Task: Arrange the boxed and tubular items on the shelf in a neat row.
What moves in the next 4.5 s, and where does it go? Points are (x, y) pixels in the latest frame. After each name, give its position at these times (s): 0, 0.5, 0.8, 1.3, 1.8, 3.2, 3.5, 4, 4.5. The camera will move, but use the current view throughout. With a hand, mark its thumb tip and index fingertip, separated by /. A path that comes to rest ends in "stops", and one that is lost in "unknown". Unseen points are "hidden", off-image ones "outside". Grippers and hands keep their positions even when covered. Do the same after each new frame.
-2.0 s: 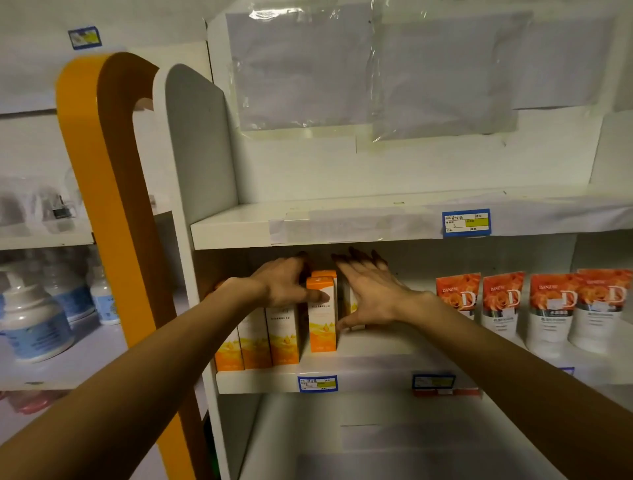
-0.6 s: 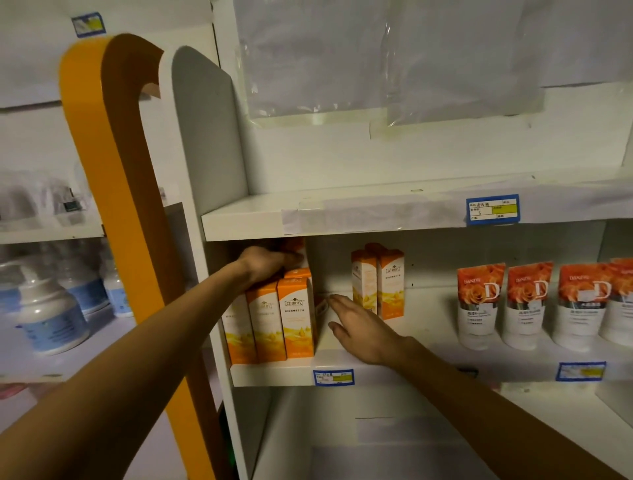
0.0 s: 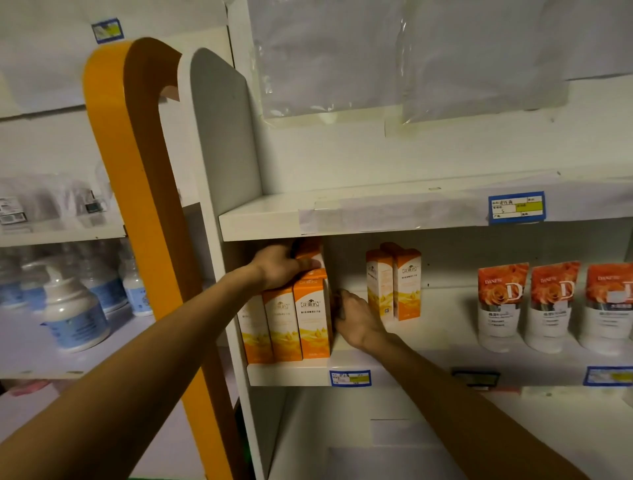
orange and white box: (311, 259) (311, 259) (328, 270) (358, 277) (344, 296) (343, 309) (343, 314) (340, 316) (339, 319)
orange and white box: (335, 306) (346, 307) (350, 316) (380, 322) (390, 322) (373, 307) stops
left hand: (318, 260)/(307, 258) (315, 261)/(306, 254) (326, 249)/(319, 249) (359, 256)/(346, 257) (353, 277)/(336, 249) (341, 300)/(345, 270) (338, 302)/(343, 275) (332, 320)/(337, 285) (329, 318)/(335, 289)
right hand: (330, 319)/(332, 302) (339, 317)/(352, 314) (345, 324)/(362, 325) (375, 335)/(396, 319) (391, 337)/(408, 308) (369, 320)/(370, 298) (361, 318)/(365, 295) (357, 316)/(356, 300) (358, 313)/(358, 298)

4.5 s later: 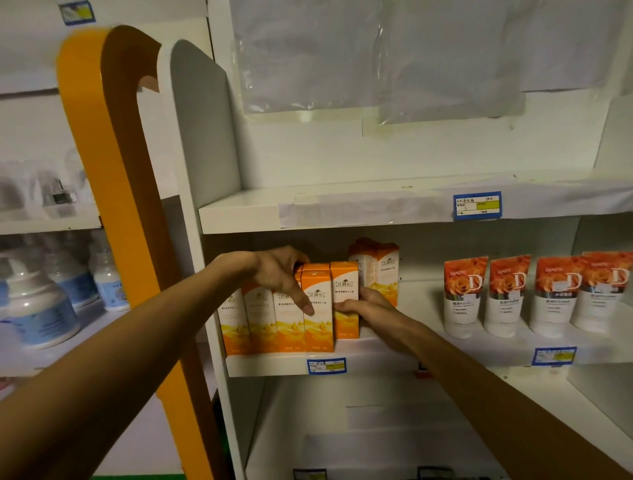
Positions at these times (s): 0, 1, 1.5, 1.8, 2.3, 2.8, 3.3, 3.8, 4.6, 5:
orange and white box: (363, 270) (363, 270) (363, 270) (363, 270) (367, 277) (372, 281) (392, 311) (393, 316) (371, 321) (374, 316)
orange and white box: (387, 276) (387, 276) (387, 276) (387, 276) (389, 283) (394, 285) (418, 311) (412, 309) (399, 317) (402, 314)
left hand: (308, 308)/(313, 282) (310, 312)/(312, 281) (309, 314)/(313, 282) (341, 281)/(323, 257) (354, 268)/(339, 276) (351, 268)/(335, 277) (351, 267)/(336, 276) (351, 263)/(337, 272) (357, 258)/(342, 268) (357, 258)/(339, 261)
right hand: (335, 304)/(335, 290) (342, 322)/(339, 298) (339, 324)/(334, 296) (357, 300)/(351, 274) (351, 260)/(369, 243) (359, 261)/(374, 244) (383, 291)/(386, 250) (386, 297)/(375, 256) (365, 300)/(360, 261) (373, 293)/(370, 268)

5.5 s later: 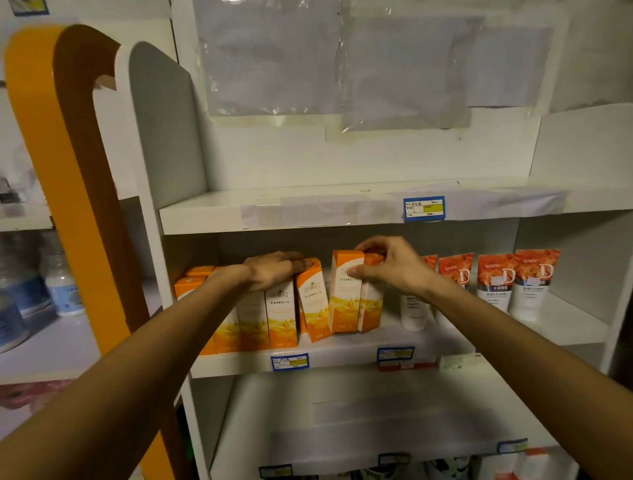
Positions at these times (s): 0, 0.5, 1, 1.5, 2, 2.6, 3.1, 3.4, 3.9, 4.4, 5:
orange and white box: (346, 291) (347, 290) (344, 289) (334, 290) (334, 296) (332, 263) stops
orange and white box: (372, 295) (375, 295) (372, 295) (360, 294) (361, 295) (360, 292) (355, 300) (350, 301) (338, 303) (336, 303) (333, 304)
left hand: (311, 260)/(306, 257) (311, 262)/(309, 262) (311, 257)/(314, 250) (310, 286)/(314, 258) (309, 287)/(313, 257) (308, 294)/(311, 259) (308, 294)/(311, 261) (308, 294)/(312, 261) (309, 296)/(313, 262) (302, 305)/(312, 264) (318, 302)/(320, 263)
right hand: (353, 271)/(355, 249) (354, 269)/(354, 251) (347, 275)/(352, 256) (338, 268)/(341, 255) (339, 272)/(340, 258) (356, 275)/(356, 240) (354, 281)/(352, 245) (342, 285)/(349, 257) (329, 285)/(330, 274) stops

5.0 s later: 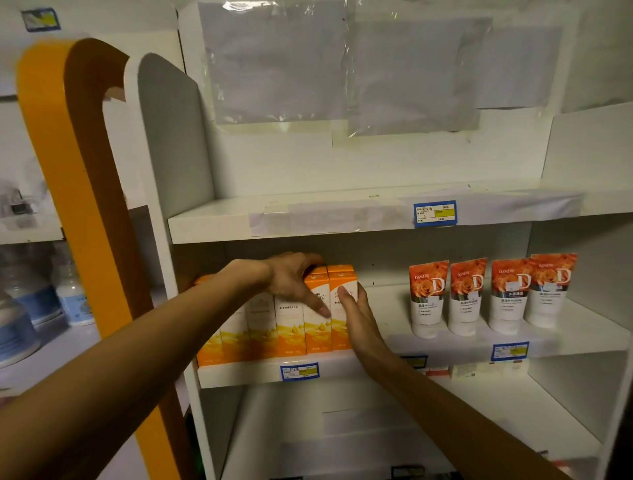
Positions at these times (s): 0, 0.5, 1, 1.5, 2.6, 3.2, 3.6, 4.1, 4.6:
orange and white tube: (428, 299) (428, 299) (428, 299) (428, 299) (421, 305) (416, 304) (415, 310) stops
left hand: (328, 309)/(329, 269) (337, 305)/(332, 274) (360, 300)/(347, 247) (433, 289)/(415, 241) (419, 300)/(415, 283) (418, 302)/(412, 283) (461, 282)/(440, 260) (465, 284)/(445, 280) (460, 286)/(443, 282)
right hand: (341, 290)/(342, 282) (358, 286)/(338, 290) (384, 295)/(384, 273) (469, 293)/(470, 239) (460, 275)/(450, 266) (466, 271)/(456, 248) (518, 271)/(505, 259) (513, 263)/(500, 262) (510, 263)/(499, 259)

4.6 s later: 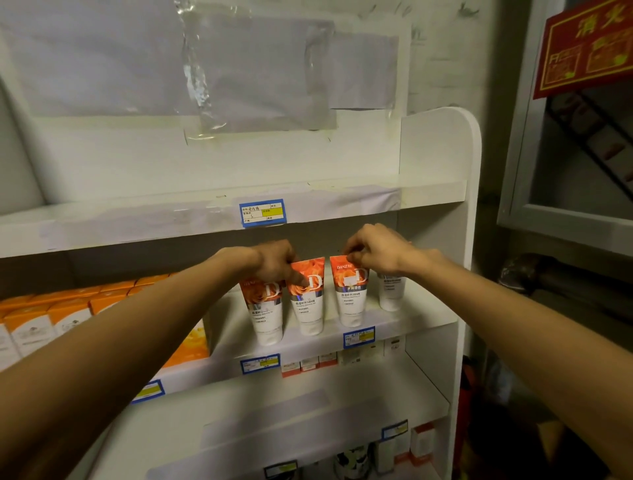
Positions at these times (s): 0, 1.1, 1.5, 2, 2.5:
left hand: (307, 282)/(298, 279) (347, 275)/(339, 263) (343, 279)/(333, 274) (345, 280)/(336, 269) (319, 281)/(313, 238)
right hand: (349, 256)/(344, 252) (381, 291)/(409, 270) (379, 296)/(391, 280) (378, 298)/(390, 283) (396, 273)/(429, 246)

